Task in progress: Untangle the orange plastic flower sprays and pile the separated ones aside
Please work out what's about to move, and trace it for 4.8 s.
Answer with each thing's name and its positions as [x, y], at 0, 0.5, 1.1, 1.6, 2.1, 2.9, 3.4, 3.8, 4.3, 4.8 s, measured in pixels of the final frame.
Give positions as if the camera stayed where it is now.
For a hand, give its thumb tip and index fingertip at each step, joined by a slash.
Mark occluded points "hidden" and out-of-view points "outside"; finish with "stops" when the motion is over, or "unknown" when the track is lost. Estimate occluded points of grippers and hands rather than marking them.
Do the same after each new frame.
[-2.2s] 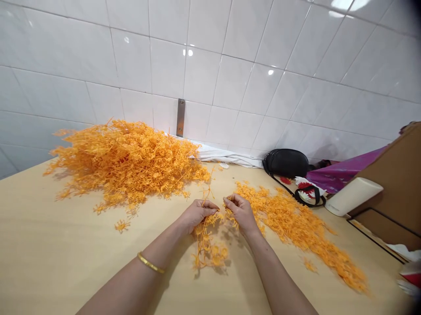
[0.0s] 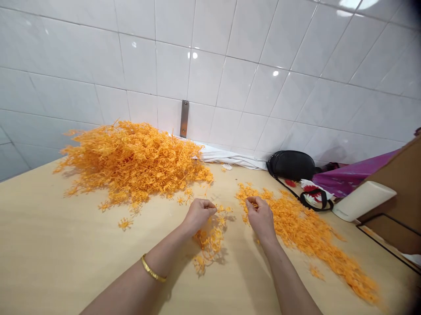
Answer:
orange plastic flower spray: [210, 234] [209, 237] [210, 238] [211, 238] [213, 233] [213, 232] [209, 237] [216, 233] [220, 235] [217, 238]
right hand: [245, 200]/[245, 201] [229, 203]/[230, 212] [235, 199]/[235, 203] [273, 195]/[272, 200] [227, 202]/[228, 210] [228, 204]/[227, 208] [265, 197]/[263, 198] [217, 213]/[220, 215] [224, 213]/[225, 211] [236, 204]/[236, 211]

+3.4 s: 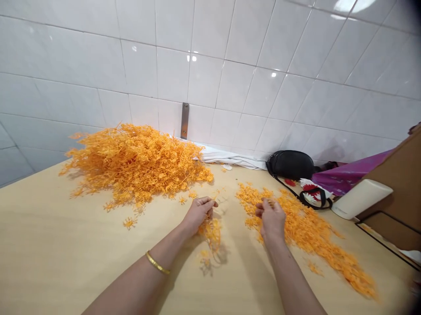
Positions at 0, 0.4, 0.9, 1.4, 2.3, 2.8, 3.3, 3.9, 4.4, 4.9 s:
orange plastic flower spray: [210, 234] [217, 230] [221, 231] [218, 235] [220, 220] [224, 220] [223, 222] [225, 222] [223, 225] [228, 225]
left hand: [216, 199]/[217, 207] [201, 186]/[215, 200] [223, 206]/[219, 207] [222, 206]/[217, 207] [207, 188]/[207, 193] [214, 200]/[214, 200] [214, 203]/[213, 201] [216, 203]/[213, 206] [218, 204]/[215, 209] [221, 201]/[215, 208]
right hand: [264, 194]/[263, 196] [218, 210]/[221, 213] [225, 210]/[226, 209] [236, 202]/[236, 208] [222, 212]/[220, 217] [226, 208]/[223, 212] [225, 211]/[222, 214] [225, 211]/[223, 213] [223, 217]/[220, 211] [228, 207]/[230, 213]

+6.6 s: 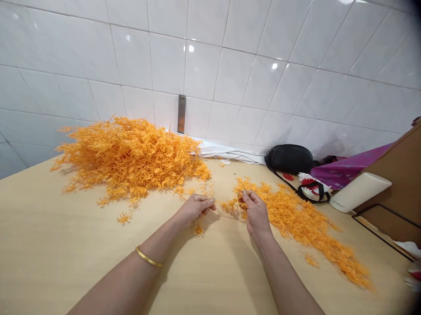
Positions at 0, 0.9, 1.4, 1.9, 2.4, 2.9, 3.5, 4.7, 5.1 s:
left hand: [216, 199]/[215, 211] [214, 197]/[211, 208] [212, 193]/[210, 201] [211, 190]/[211, 194] [216, 199]/[217, 203] [219, 204]/[220, 210] [219, 202]/[218, 210] [219, 200]/[217, 205] [219, 198]/[217, 205]
right hand: [241, 191]/[240, 198] [271, 197]/[273, 193] [225, 213]/[218, 205] [232, 197]/[237, 200] [225, 199]/[226, 201] [258, 189]/[257, 196] [219, 208]/[219, 205] [219, 209]/[213, 209] [240, 194]/[238, 200]

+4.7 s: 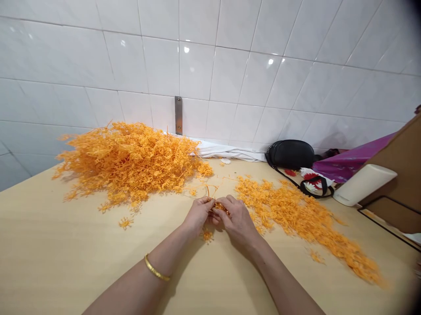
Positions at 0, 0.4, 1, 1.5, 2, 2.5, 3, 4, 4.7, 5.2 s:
orange plastic flower spray: [215, 209] [219, 210] [215, 207] [218, 206] [212, 199] [216, 201] [211, 197] [209, 192] [215, 154] [202, 246]
left hand: [219, 200]/[218, 206] [220, 199]/[218, 206] [211, 192]/[214, 203] [223, 203]/[220, 209] [219, 203]/[216, 209] [223, 206]/[218, 214] [218, 201]/[215, 209] [209, 192]/[209, 199] [210, 153]/[209, 163] [182, 253]/[171, 274]
right hand: [220, 210]/[214, 210] [240, 193]/[239, 199] [232, 198]/[227, 201] [224, 203]/[226, 206] [254, 192]/[257, 190] [237, 193]/[239, 201] [239, 196]/[240, 194] [230, 208]/[228, 213] [235, 200]/[234, 198] [231, 201]/[229, 193]

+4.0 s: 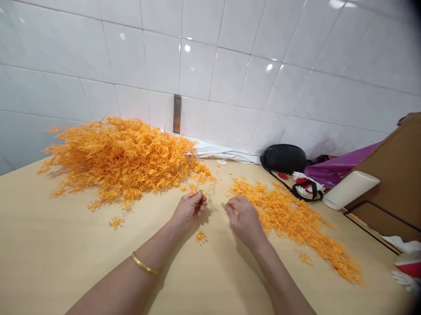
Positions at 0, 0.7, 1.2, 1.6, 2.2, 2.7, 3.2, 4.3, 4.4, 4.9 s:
orange plastic flower spray: [203, 192] [212, 154] [194, 247] [175, 261] [166, 245] hidden hidden hidden hidden hidden
small clump of orange plastic florets: [203, 174] [203, 174] [203, 174] [203, 174] [203, 174] [203, 174] [203, 174] [203, 197] [202, 198] [208, 203]
left hand: [204, 192]/[204, 199] [207, 153]/[206, 163] [174, 253]/[162, 275] [138, 278]/[118, 301] [131, 241]/[109, 260] unknown
right hand: [224, 208]/[222, 213] [228, 201]/[228, 199] [225, 202]/[223, 194] [216, 206]/[214, 200] [215, 208]/[209, 202] [214, 209]/[211, 202] [213, 208]/[210, 204] [227, 197]/[225, 200] [225, 196]/[224, 198] [229, 198]/[224, 201]

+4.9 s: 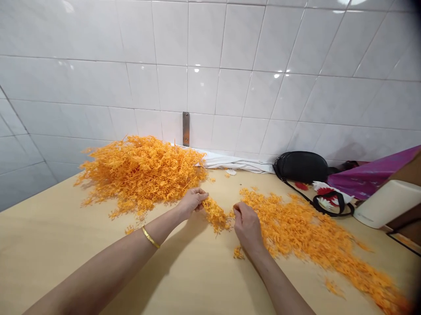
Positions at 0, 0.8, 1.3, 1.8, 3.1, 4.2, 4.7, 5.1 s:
small clump of orange plastic florets: [216, 215] [226, 220] [232, 223] [220, 212] hidden hidden hidden hidden
left hand: [212, 195]/[205, 197] [213, 210]/[208, 201] [223, 229]/[227, 218] [209, 199]/[212, 196] [230, 169]/[226, 167] [225, 168]/[222, 168] [276, 202]/[274, 193] [232, 195]/[230, 191]
right hand: [238, 210]/[233, 214] [250, 199]/[248, 196] [247, 203]/[247, 200] [216, 225]/[213, 209] [225, 220]/[230, 211] [225, 221]/[229, 211] [241, 219]/[239, 210] [240, 212]/[242, 202]

